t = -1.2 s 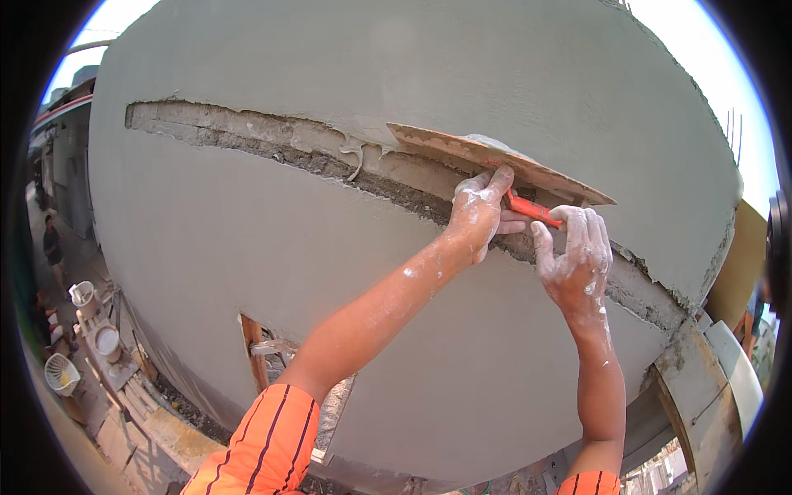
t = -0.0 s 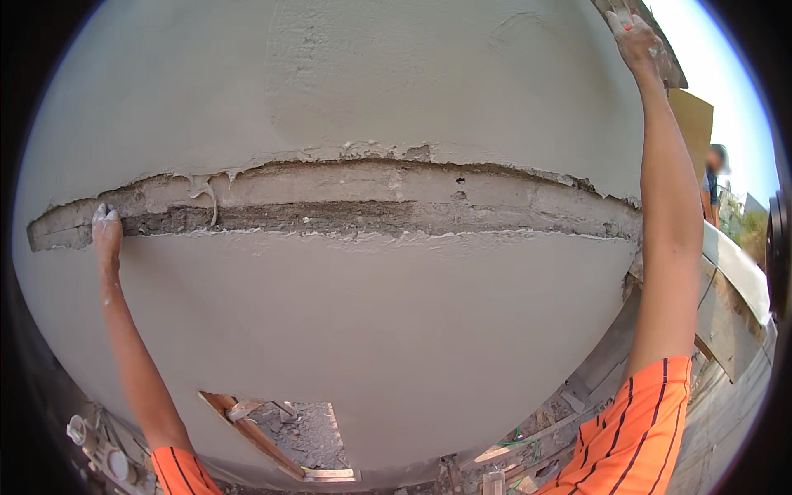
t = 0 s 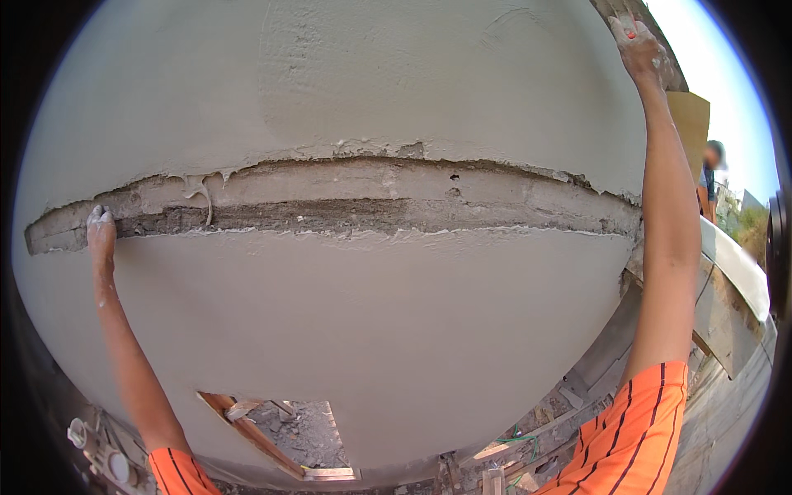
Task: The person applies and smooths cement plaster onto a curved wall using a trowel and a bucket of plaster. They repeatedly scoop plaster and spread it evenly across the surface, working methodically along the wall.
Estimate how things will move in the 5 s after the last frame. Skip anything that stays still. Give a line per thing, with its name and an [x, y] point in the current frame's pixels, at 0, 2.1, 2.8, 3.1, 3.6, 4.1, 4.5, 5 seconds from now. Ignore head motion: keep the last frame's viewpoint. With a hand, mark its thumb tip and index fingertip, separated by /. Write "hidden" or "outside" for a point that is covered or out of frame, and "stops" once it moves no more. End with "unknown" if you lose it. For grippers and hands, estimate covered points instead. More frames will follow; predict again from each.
rectangular plastering trowel with orange handle: [646, 42] [620, 32] [619, 152] [446, 151] [214, 147] [180, 168] [474, 53] [574, 85]
right hand: [607, 21]/[627, 32] [618, 15]/[629, 21] [638, 145]/[627, 147] [468, 104]/[463, 111] [203, 105]/[243, 102] [177, 204]/[186, 170] [471, 34]/[503, 28] [578, 117]/[599, 93]

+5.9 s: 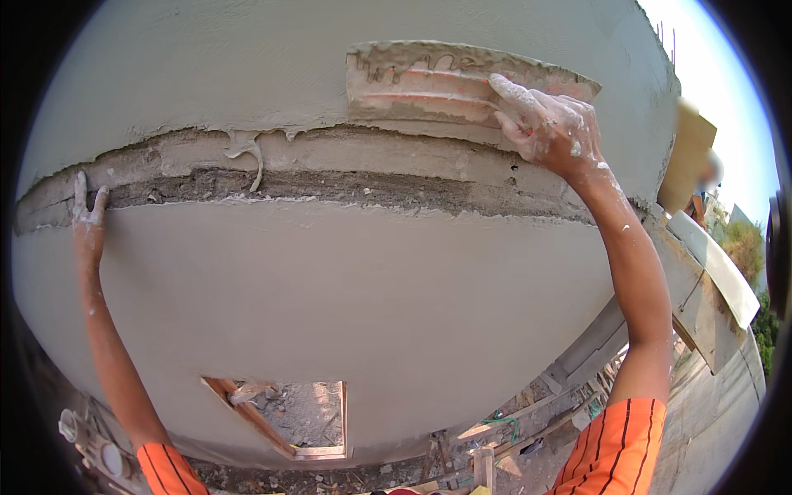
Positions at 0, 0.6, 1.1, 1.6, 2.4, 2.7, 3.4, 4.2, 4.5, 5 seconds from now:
rectangular plastering trowel with orange handle: [470, 89] [370, 65] outside [645, 47] outside outside outside [634, 122] outside [285, 61]
left hand: [99, 190]/[81, 173] [100, 194]/[80, 174] [100, 197]/[83, 180] [83, 195]/[70, 190] [105, 188]/[83, 177] unknown
right hand: [508, 106]/[497, 75] [417, 92]/[393, 54] unknown

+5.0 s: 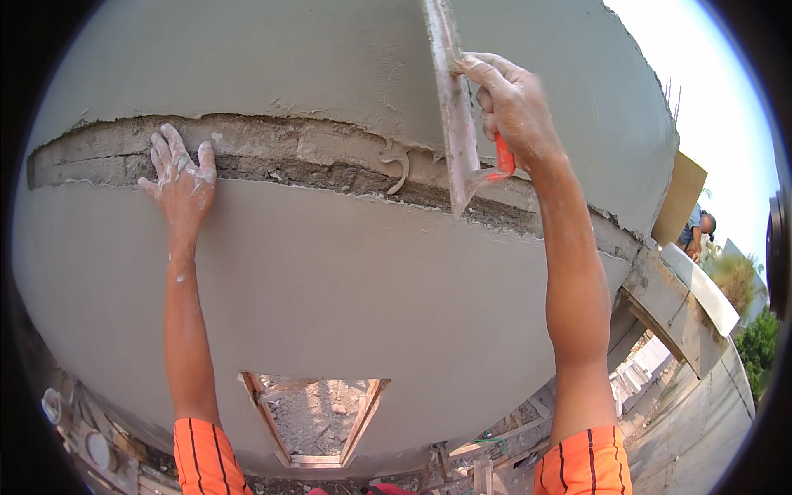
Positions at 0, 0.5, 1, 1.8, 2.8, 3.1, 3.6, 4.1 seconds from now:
rectangular plastering trowel with orange handle: [455, 101] [317, 111] [622, 146] [396, 84] [598, 40] [555, 46] outside [637, 126]
left hand: [201, 146]/[164, 127] [192, 143]/[158, 124] [165, 147]/[140, 125] [201, 149]/[164, 127] [199, 153]/[163, 128] [191, 150]/[155, 125] [202, 153]/[167, 129] [200, 151]/[172, 131]
right hand: [473, 65]/[463, 65] [329, 107]/[345, 84] [623, 140]/[637, 136] [425, 99]/[416, 65] [599, 30]/[616, 24] [564, 72]/[572, 49] outside [640, 109]/[651, 109]

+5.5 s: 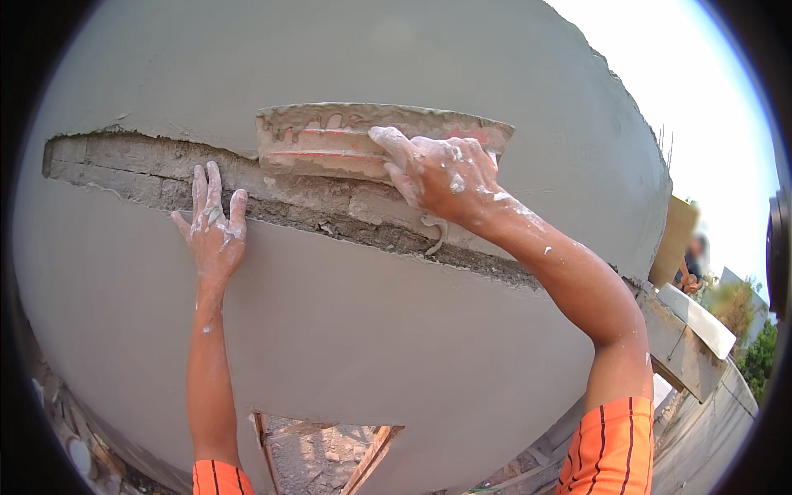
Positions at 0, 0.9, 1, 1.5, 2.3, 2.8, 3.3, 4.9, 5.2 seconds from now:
rectangular plastering trowel with orange handle: [381, 144] [629, 208] [636, 237] [548, 146] [640, 244] [552, 242] [638, 190] [589, 239] [441, 178]
left hand: [237, 193]/[210, 164] [264, 179]/[225, 164] [268, 184]/[230, 169] [266, 194]/[236, 168] [269, 181]/[231, 165] [273, 191]/[235, 167] [259, 195]/[229, 165] [285, 194]/[243, 168] [256, 195]/[238, 170]
right hand: [405, 162]/[397, 145] [638, 201]/[638, 205] [644, 227]/[644, 231] [563, 168]/[563, 144] [647, 233]/[650, 235] [567, 257]/[569, 237] [643, 168]/[653, 162] [608, 231]/[600, 227] [441, 159]/[450, 147]

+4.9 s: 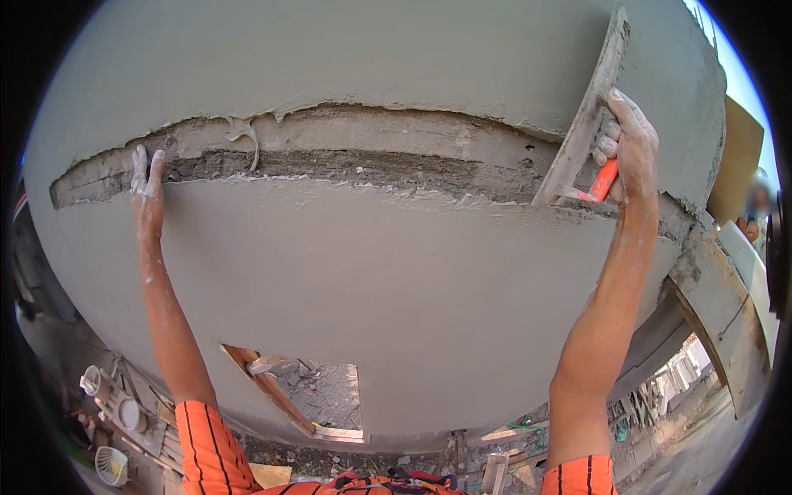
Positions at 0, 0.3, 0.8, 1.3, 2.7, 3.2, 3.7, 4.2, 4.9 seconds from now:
rectangular plastering trowel with orange handle: [587, 114] [255, 79] outside [695, 110] [710, 130] [640, 104] [664, 116] [685, 293] [403, 474]
left hand: [160, 156]/[141, 147] [136, 168]/[132, 153] [170, 181]/[149, 168] [177, 184]/[161, 168] [157, 180]/[152, 163] [177, 169]/[168, 157] [171, 277]/[149, 268] [442, 437]/[432, 418] [397, 475]/[395, 470]
right hand: [616, 98]/[607, 96] [229, 64]/[263, 41] outside [697, 96]/[706, 103] [716, 118]/[718, 124] [647, 80]/[648, 74] [657, 83]/[665, 76] [670, 308]/[680, 305] outside

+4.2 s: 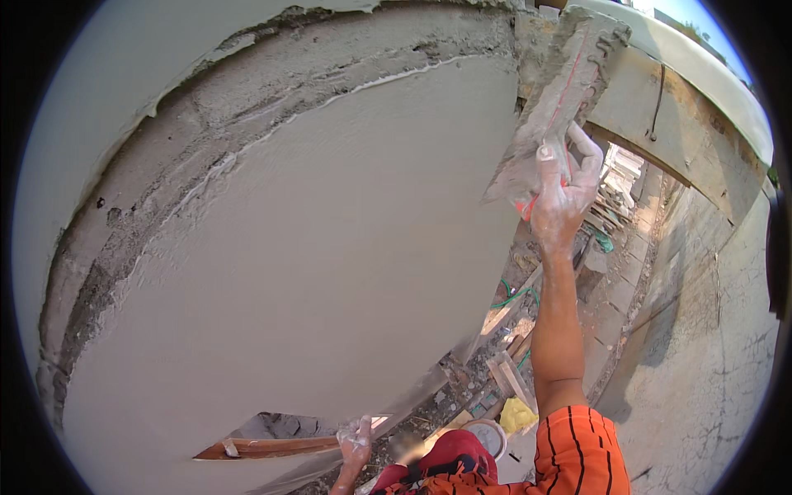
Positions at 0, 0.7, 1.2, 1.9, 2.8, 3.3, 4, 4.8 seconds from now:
rectangular plastering trowel with orange handle: [559, 109] [417, 432] [420, 443] [422, 437] [474, 441] [472, 437] [467, 439] [439, 195]
pointed masonry trowel with wooden handle: hidden [480, 444] [486, 449] [471, 446] [474, 445] [481, 463] hidden hidden
left hand: [375, 427]/[357, 412] [412, 438]/[408, 435] [413, 443]/[413, 445] [407, 440]/[409, 442] [458, 452]/[459, 454] [453, 443]/[455, 447] [441, 429]/[445, 434] [263, 381]/[298, 376]
right hand: [544, 146]/[563, 129] [472, 446]/[476, 441] [483, 465]/[489, 462] [467, 449]/[464, 454] [448, 463]/[460, 462] [449, 476]/[459, 472] [480, 446]/[472, 437] [527, 197]/[490, 141]

